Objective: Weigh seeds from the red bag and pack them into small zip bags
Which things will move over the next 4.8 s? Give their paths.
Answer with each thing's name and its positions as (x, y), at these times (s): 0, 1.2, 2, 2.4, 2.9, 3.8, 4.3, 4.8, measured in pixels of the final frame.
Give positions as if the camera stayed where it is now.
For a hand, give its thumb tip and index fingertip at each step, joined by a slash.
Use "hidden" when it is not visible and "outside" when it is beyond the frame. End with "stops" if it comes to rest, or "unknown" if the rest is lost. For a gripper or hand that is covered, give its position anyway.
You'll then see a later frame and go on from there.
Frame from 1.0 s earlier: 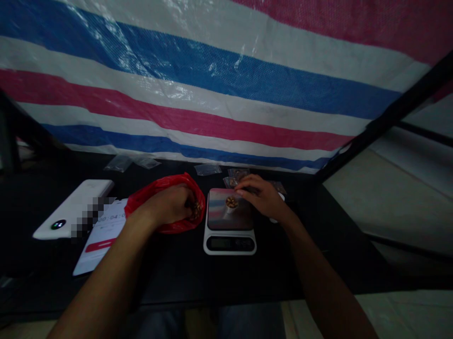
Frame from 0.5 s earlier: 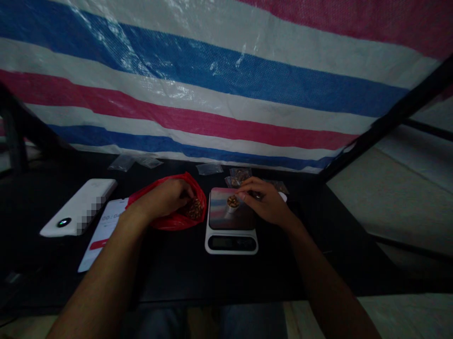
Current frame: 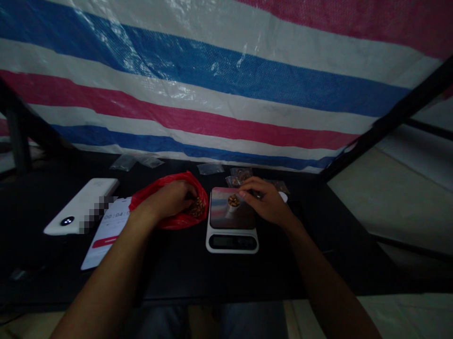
small clear zip bag: (211, 169) (211, 169) (211, 169) (217, 167) (218, 167) (218, 201) (222, 201) (222, 201)
left hand: (190, 201)/(197, 202) (213, 196)/(218, 199) (235, 199)/(241, 201) (218, 173)/(226, 161) (219, 178)/(220, 163) (219, 211)/(223, 192) (232, 212)/(231, 193) (235, 209)/(236, 187)
right hand: (240, 192)/(237, 195) (243, 190)/(241, 194) (245, 190)/(242, 194) (245, 189)/(239, 189) (245, 190)/(239, 190) (236, 212)/(234, 196) (239, 206)/(233, 192) (241, 201)/(236, 186)

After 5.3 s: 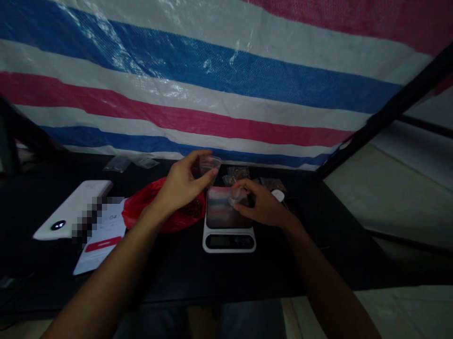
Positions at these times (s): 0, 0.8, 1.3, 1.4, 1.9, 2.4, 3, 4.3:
small clear zip bag: (208, 167) (215, 177) stops
left hand: (218, 170)/(213, 154) (214, 173)/(211, 169) (187, 220)/(194, 212) (192, 220)/(200, 210) (190, 210)/(197, 214) (185, 208)/(194, 210) (228, 195)/(235, 199) (232, 185)/(238, 187)
right hand: (237, 204)/(232, 190) (240, 188)/(236, 179) (240, 186)/(236, 181) (240, 186)/(236, 181) (239, 188)/(234, 184) (249, 220)/(260, 220) (249, 243)/(263, 243) (251, 238)/(266, 237)

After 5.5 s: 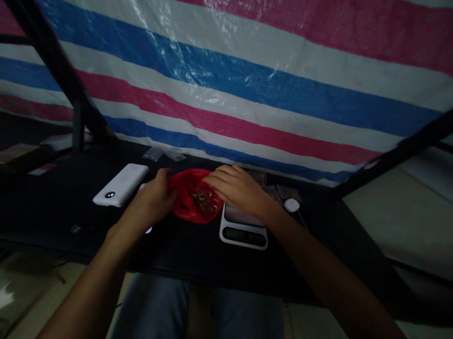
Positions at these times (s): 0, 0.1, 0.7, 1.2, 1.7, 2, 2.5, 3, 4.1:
right hand: (215, 189)/(202, 184) (226, 188)/(216, 176) (262, 210)/(258, 202) (265, 248)/(257, 239) (266, 247)/(258, 241) (269, 231)/(263, 231) (267, 177)/(259, 184) (271, 180)/(263, 188) (222, 186)/(225, 180)

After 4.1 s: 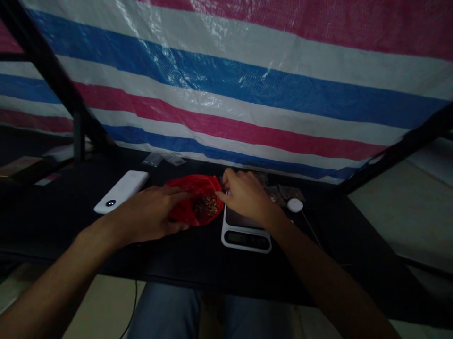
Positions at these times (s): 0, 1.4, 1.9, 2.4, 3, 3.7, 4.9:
right hand: (221, 190)/(225, 183) (205, 205)/(200, 205) (214, 193)/(211, 199) (235, 183)/(232, 185) (248, 201)/(247, 204) (246, 200)/(244, 201) (258, 202)/(258, 200)

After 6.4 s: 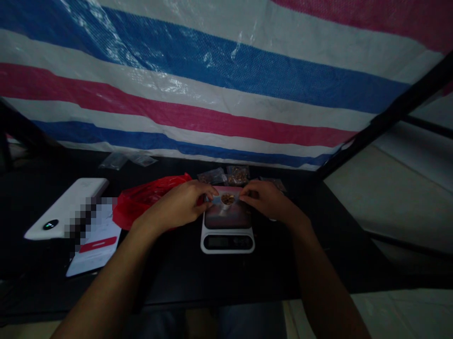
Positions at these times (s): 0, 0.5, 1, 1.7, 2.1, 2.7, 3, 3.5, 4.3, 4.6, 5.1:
small clear zip bag: (212, 176) (212, 176) (212, 176) (212, 176) (212, 176) (212, 176) (212, 176) (222, 176) (199, 159) (212, 197) (213, 195)
left hand: (209, 202)/(217, 199) (208, 199)/(214, 202) (224, 195)/(231, 191) (223, 192)/(229, 191) (212, 184)/(217, 182) (201, 179)/(206, 178) (202, 180)/(207, 180) (213, 180)/(228, 175) (208, 162)/(205, 145) (214, 206)/(221, 182) (219, 206)/(221, 173)
right hand: (241, 197)/(240, 199) (242, 201)/(241, 203) (234, 196)/(230, 195) (259, 235)/(256, 237) (245, 271)/(240, 273) (232, 197)/(228, 198) (233, 196)/(227, 198) (244, 184)/(238, 183) (233, 209)/(229, 192) (230, 208)/(227, 195) (229, 201)/(225, 188)

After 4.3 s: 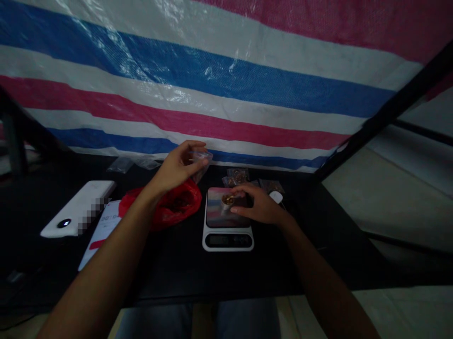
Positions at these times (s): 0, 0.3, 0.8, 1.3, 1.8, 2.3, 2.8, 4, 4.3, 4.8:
small clear plastic cup: (229, 201) (230, 200) (229, 194) (211, 184) (226, 194) (223, 200) stops
small clear zip bag: (200, 162) (212, 197) (212, 195) (202, 191) (197, 178) (168, 169) (153, 165) (154, 167) (166, 167) (192, 174)
left hand: (209, 164)/(206, 149) (215, 206)/(221, 184) (219, 206)/(221, 175) (215, 201)/(215, 169) (211, 184)/(201, 157) (187, 161)/(161, 140) (167, 153)/(144, 144) (162, 158)/(149, 152) (181, 166)/(166, 148) (208, 183)/(195, 153)
right hand: (232, 209)/(229, 193) (230, 209)/(227, 196) (229, 201)/(225, 189) (218, 190)/(214, 176) (233, 201)/(229, 189) (225, 182)/(222, 181) (209, 188)/(209, 190) (194, 186)/(189, 185) (200, 176)/(195, 176) (203, 170)/(200, 166)

